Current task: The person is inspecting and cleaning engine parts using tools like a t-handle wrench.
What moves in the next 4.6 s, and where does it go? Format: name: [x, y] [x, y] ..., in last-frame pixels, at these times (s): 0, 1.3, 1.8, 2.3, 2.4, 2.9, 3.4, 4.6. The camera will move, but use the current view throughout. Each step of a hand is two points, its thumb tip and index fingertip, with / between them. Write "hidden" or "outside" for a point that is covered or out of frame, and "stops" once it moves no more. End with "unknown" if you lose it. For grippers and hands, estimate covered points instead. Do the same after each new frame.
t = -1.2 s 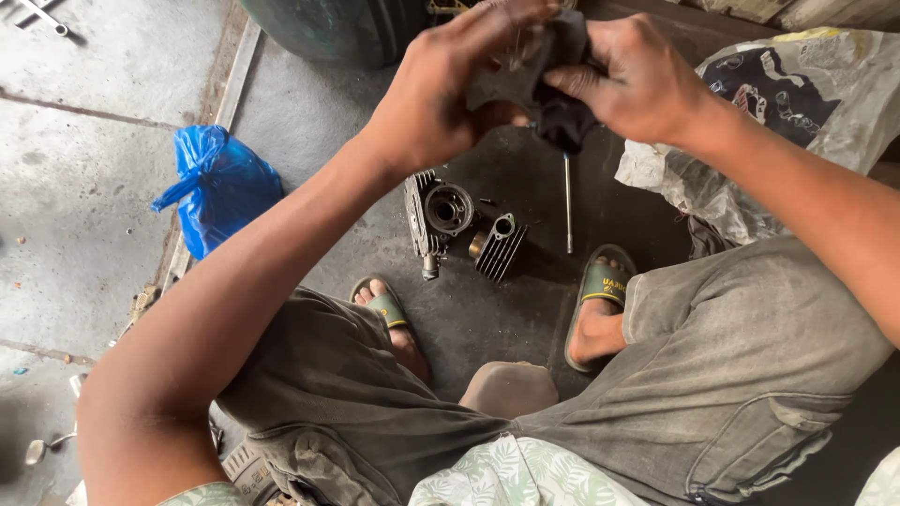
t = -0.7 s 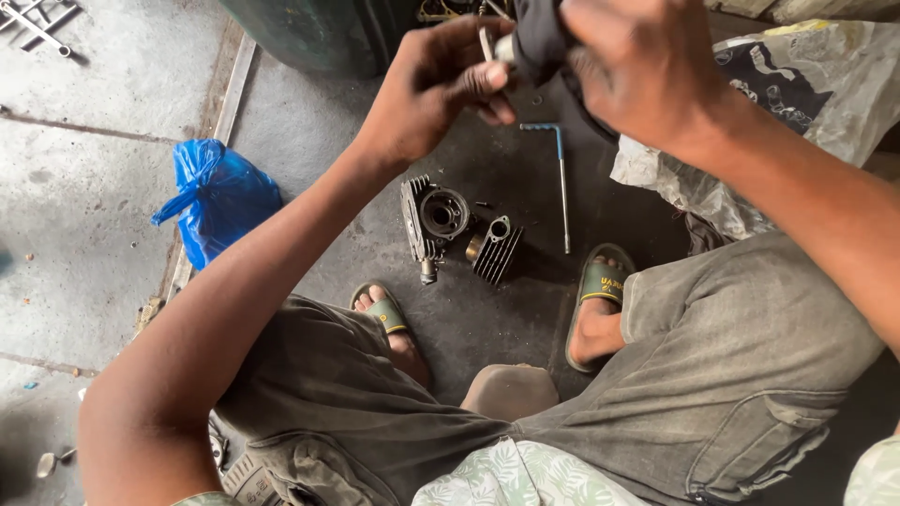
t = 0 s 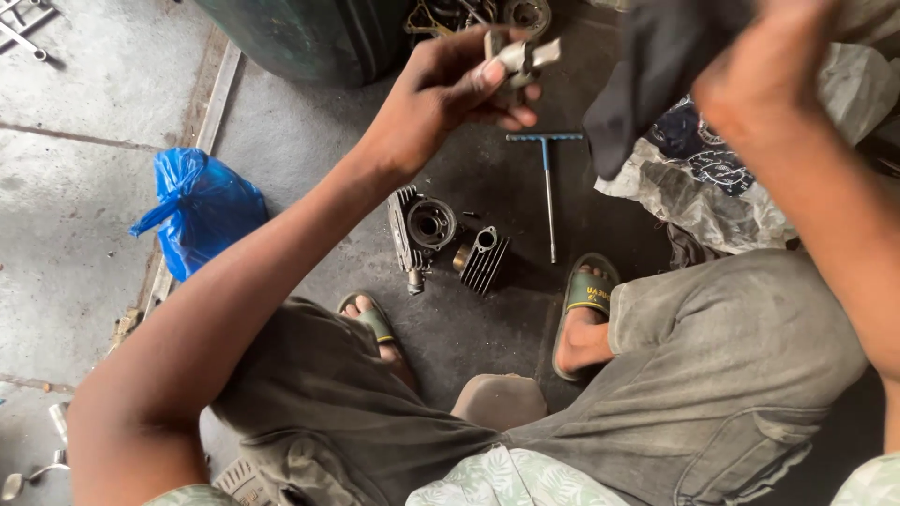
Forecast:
dark grey cloth rag: [654, 70] [564, 93] [523, 226] [553, 86] [543, 106] [546, 109] [558, 159] [556, 121]
small flanged metal engine part: [515, 58] [512, 74] [536, 123] [506, 107] [500, 114] [514, 122] [519, 111] [503, 115]
left hand: [500, 62]/[527, 37] [515, 86]/[515, 77] [552, 184]/[550, 66] [535, 163]/[516, 60] [536, 166]/[518, 62] [537, 165]/[530, 67] [541, 155]/[527, 55] [512, 139]/[523, 57]
right hand: [667, 19]/[658, 18] [558, 55]/[579, 66] [506, 114]/[507, 103] [546, 104]/[543, 76] [522, 148]/[530, 104] [527, 107]/[533, 81] [541, 92]/[565, 84] [530, 126]/[535, 89]

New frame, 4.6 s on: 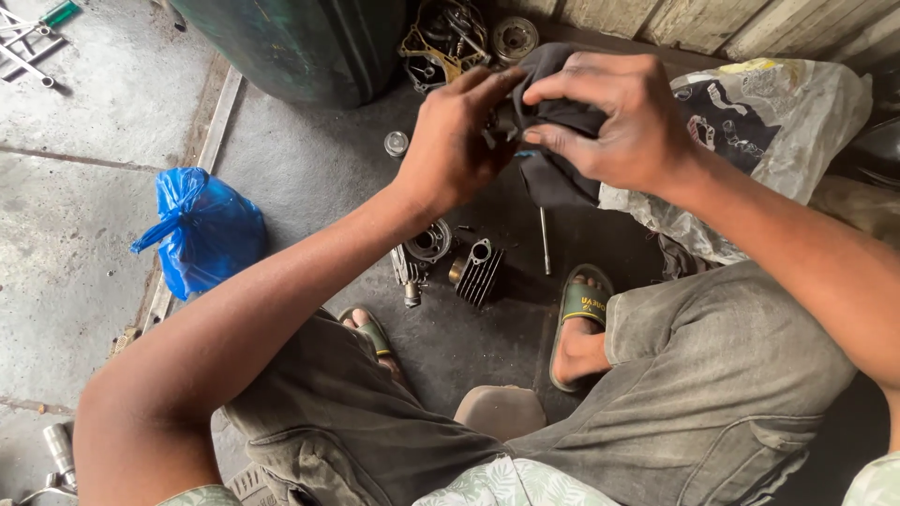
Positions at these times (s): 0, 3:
right hand: [530, 131]/[535, 95] [608, 234]/[600, 208]

